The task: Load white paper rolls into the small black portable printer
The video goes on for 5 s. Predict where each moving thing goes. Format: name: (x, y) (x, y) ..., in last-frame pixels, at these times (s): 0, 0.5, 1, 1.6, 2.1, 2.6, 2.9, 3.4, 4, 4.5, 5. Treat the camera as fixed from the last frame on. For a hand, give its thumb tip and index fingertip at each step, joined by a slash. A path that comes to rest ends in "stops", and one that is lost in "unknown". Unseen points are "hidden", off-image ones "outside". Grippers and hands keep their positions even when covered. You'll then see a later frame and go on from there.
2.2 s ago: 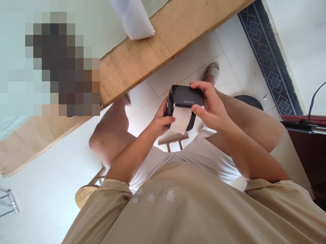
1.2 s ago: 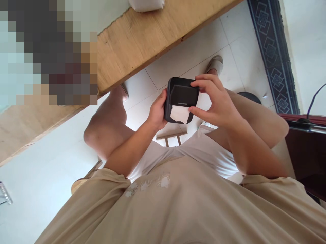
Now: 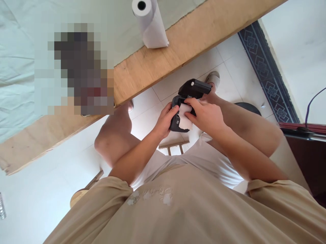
thin white paper roll with wide black core: (186, 114) (223, 92) outside outside stops
white paper roll with narrow core: (150, 23) (150, 23) (150, 23) (151, 25) (224, 53) (199, 103) (186, 107) (185, 109) (185, 123) (177, 124) (179, 123)
left hand: (181, 103)/(180, 104) (173, 98)/(173, 104) (174, 101)/(174, 106) (173, 104)/(175, 108) (175, 104)/(177, 107) (177, 102)/(176, 106) (184, 108)/(178, 107) (180, 108)/(177, 107) (187, 121)/(179, 102) (177, 110)/(174, 104) (168, 97)/(173, 105)
right hand: (188, 112)/(185, 103) (213, 96)/(214, 83) (202, 2)/outside (150, 46)/(141, 19) (205, 68)/(209, 44) (192, 105)/(192, 90) (187, 105)/(186, 104) (190, 109)/(184, 110) (209, 96)/(203, 87) (178, 115)/(178, 97) (182, 119)/(182, 100)

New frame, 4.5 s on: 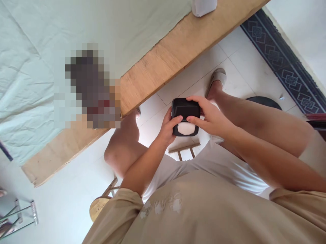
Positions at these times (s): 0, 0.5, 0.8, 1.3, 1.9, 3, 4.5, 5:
small black portable printer: (185, 117) (188, 116) (190, 118) (189, 120) (187, 118) (187, 119) (200, 114) (194, 114)
thin white paper roll with wide black core: (204, 7) (204, 7) (204, 7) (204, 7) (204, 7) hidden (199, 127) (195, 129)
white paper roll with narrow core: (186, 128) (187, 127) (192, 118) (192, 122) (214, 54) (154, 36) stops
left hand: (184, 113)/(180, 108) (173, 101)/(179, 108) (181, 106)/(184, 112) (185, 110)/(185, 114) (180, 106)/(183, 113) (179, 106)/(182, 112) (201, 121)/(192, 105) (195, 115)/(190, 103)
right hand: (185, 118)/(183, 100) (190, 122)/(189, 102) (202, 106)/(198, 108) (195, 119)/(192, 113) (197, 77)/(194, 60) unknown

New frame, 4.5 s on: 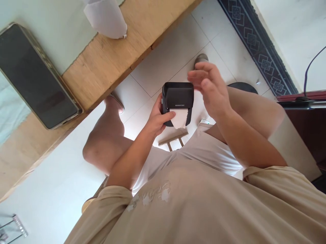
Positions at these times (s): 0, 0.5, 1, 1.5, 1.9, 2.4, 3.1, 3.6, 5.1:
small black portable printer: (178, 104) (172, 105) (178, 110) (174, 117) (167, 131) (170, 118) (166, 100) (167, 106) (168, 101)
thin white paper roll with wide black core: (178, 117) (173, 119) (173, 122) (174, 114) (176, 123) hidden hidden outside outside
white paper roll with narrow core: (106, 17) (106, 17) (106, 17) (106, 17) (106, 17) (106, 17) (106, 17) (106, 13) (174, 96)
left hand: (179, 111)/(170, 95) (171, 106)/(168, 93) (164, 95)/(168, 96) (171, 115)/(167, 101) (167, 129)/(165, 114) (162, 111)/(162, 103) (158, 86)/(163, 85) (159, 95)/(164, 91) (158, 93)/(161, 88)
right hand: (193, 82)/(187, 70) (173, 110)/(171, 84) (186, 119)/(177, 90) (192, 103)/(182, 102) (182, 128)/(174, 113) unknown

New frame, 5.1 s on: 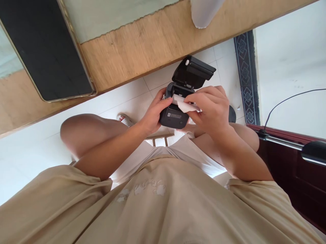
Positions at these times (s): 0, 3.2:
right hand: (186, 103)/(182, 105) (174, 110)/(175, 85)

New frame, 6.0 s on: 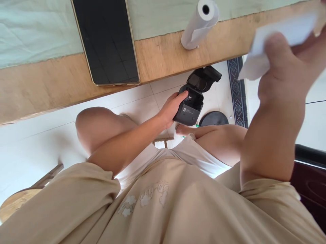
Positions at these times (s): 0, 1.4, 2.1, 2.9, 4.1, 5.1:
small black portable printer: (190, 104) (190, 104) (197, 110) (188, 106) (184, 105) (186, 111)
thin white paper roll with wide black core: hidden (192, 109) (194, 115) (185, 117) (232, 92) (236, 21)
left hand: (191, 88)/(187, 95) (194, 103)/(186, 100) (196, 119)/(190, 100) (178, 92)/(182, 91) (188, 97)/(182, 96) (190, 99)/(183, 99)

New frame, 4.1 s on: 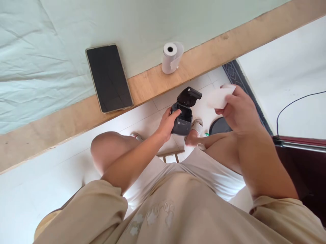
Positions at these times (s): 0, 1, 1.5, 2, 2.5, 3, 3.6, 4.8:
small black portable printer: (181, 117) (183, 122) (183, 119) (187, 115) (188, 117) (183, 117) stops
thin white paper roll with wide black core: (222, 98) (201, 45) stops
white paper roll with narrow core: (172, 58) (177, 57) (188, 114) (190, 114) (188, 122) (182, 129) (184, 120) (187, 41)
left hand: (183, 110)/(179, 109) (183, 111)/(180, 112) (183, 110)/(179, 110) (185, 107)/(183, 108) (190, 123)/(182, 108) (177, 106)/(179, 109) (175, 104)/(180, 109) (182, 109)/(180, 109)
right hand: (219, 99)/(220, 93) (167, 64)/(167, 52) (191, 115)/(185, 110) (195, 114)/(189, 117) unknown

